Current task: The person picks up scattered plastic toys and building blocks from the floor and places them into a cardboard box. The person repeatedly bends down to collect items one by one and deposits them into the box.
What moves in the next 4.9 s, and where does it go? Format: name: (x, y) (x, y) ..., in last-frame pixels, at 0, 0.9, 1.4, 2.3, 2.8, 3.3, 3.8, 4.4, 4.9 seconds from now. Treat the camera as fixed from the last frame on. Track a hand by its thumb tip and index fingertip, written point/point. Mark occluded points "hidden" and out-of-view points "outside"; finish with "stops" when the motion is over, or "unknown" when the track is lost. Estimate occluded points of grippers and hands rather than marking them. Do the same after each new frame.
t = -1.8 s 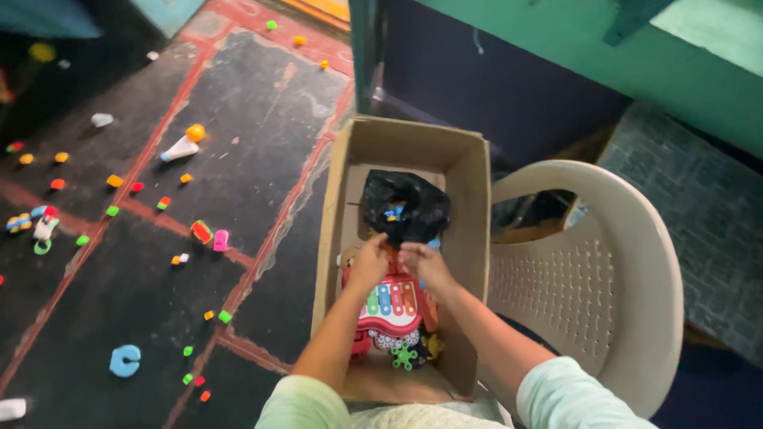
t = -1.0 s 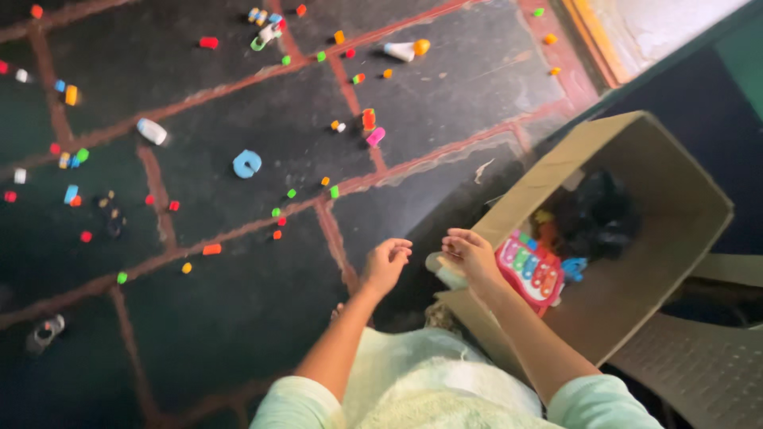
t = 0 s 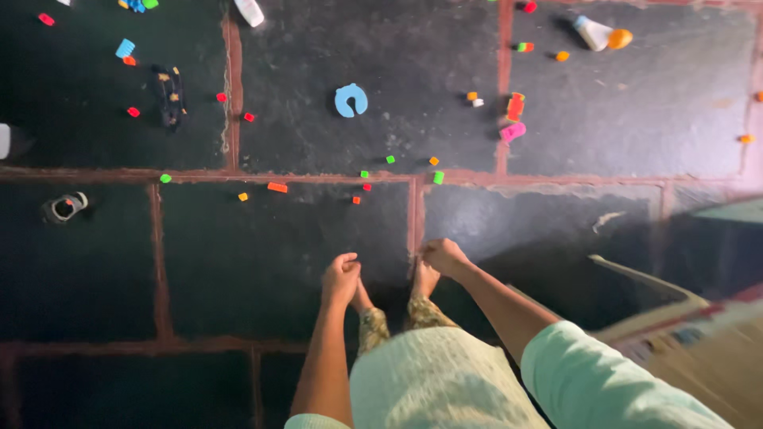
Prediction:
small orange block: (356, 200) (409, 176) (417, 203) (471, 375) outside outside outside hidden hidden
left hand: (358, 263)/(352, 255) (405, 175)/(402, 172) (407, 201)/(408, 201) (462, 376)/(476, 356) outside outside outside outside outside
right hand: (424, 256)/(421, 251) (413, 178)/(410, 175) (413, 202)/(408, 203) (489, 390)/(476, 358) outside outside outside outside outside

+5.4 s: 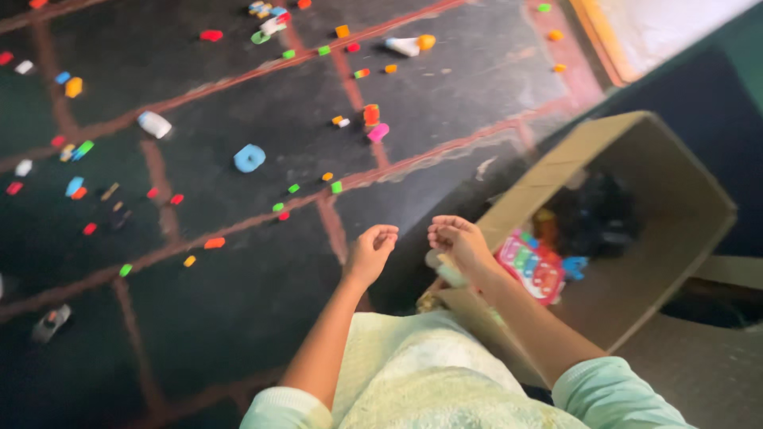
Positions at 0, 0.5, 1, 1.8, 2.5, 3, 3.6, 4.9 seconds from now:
left hand: (393, 241)/(395, 235) (242, 252)/(243, 244) (145, 258)/(144, 252) outside outside outside outside outside
right hand: (440, 229)/(436, 222) (288, 228)/(284, 228) (201, 214)/(195, 215) (22, 237)/(20, 235) outside outside outside outside

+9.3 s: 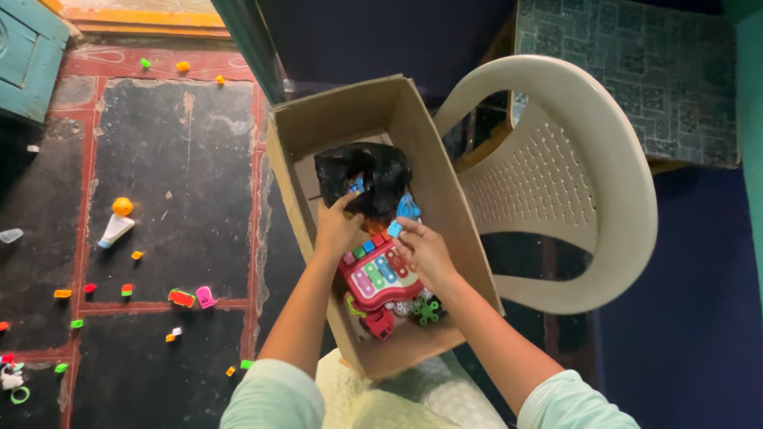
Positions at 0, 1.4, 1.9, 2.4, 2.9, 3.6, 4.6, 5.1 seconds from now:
left hand: (361, 216)/(352, 193) (370, 241)/(349, 209) (353, 250)/(331, 226) (297, 356)/(272, 345) outside outside (240, 413)/(230, 410) (248, 417)/(250, 413)
right hand: (404, 234)/(400, 223) (400, 222)/(392, 204) (393, 230)/(381, 215) (310, 303)/(296, 297) outside outside (257, 391)/(255, 390) (263, 391)/(261, 391)

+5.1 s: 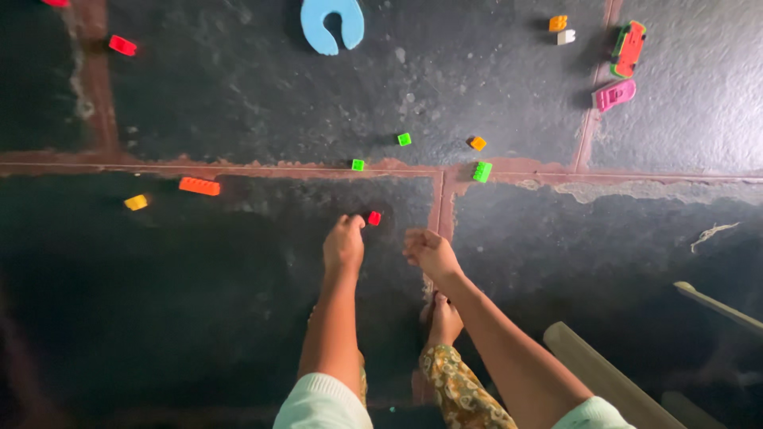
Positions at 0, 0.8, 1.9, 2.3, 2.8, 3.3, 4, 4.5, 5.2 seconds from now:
small red block: (374, 218) (384, 220) (443, 229) (443, 243) hidden hidden hidden hidden hidden
small green block: (358, 164) (358, 164) (358, 164) (336, 263) (302, 411) hidden hidden hidden hidden
left hand: (354, 228)/(358, 226) (363, 218)/(362, 214) (347, 178)/(358, 157) (337, 231)/(338, 233) (316, 422)/(283, 409) unknown
right hand: (412, 248)/(406, 236) (409, 236)/(404, 227) (425, 223)/(414, 238) (418, 230)/(402, 241) (446, 365)/(446, 417) unknown

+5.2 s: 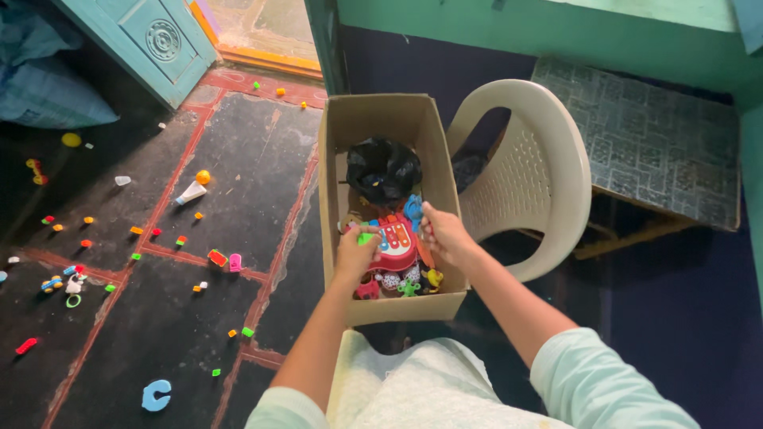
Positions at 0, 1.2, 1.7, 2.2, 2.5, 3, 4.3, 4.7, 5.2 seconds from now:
small red block: hidden (405, 203) (393, 201) (380, 175) hidden hidden hidden hidden hidden
left hand: (380, 236)/(378, 232) (359, 189)/(363, 177) (394, 200)/(395, 187) (386, 178)/(381, 170) (376, 179)/(376, 168) (335, 267)/(333, 261) outside outside (190, 365)/(186, 362)
right hand: (425, 204)/(428, 223) (412, 197)/(405, 191) (402, 202)/(399, 195) (431, 203)/(424, 203) (443, 205)/(434, 206) (372, 222)/(366, 226) (158, 372)/(157, 378) (149, 349)/(149, 356) (195, 327)/(195, 329)

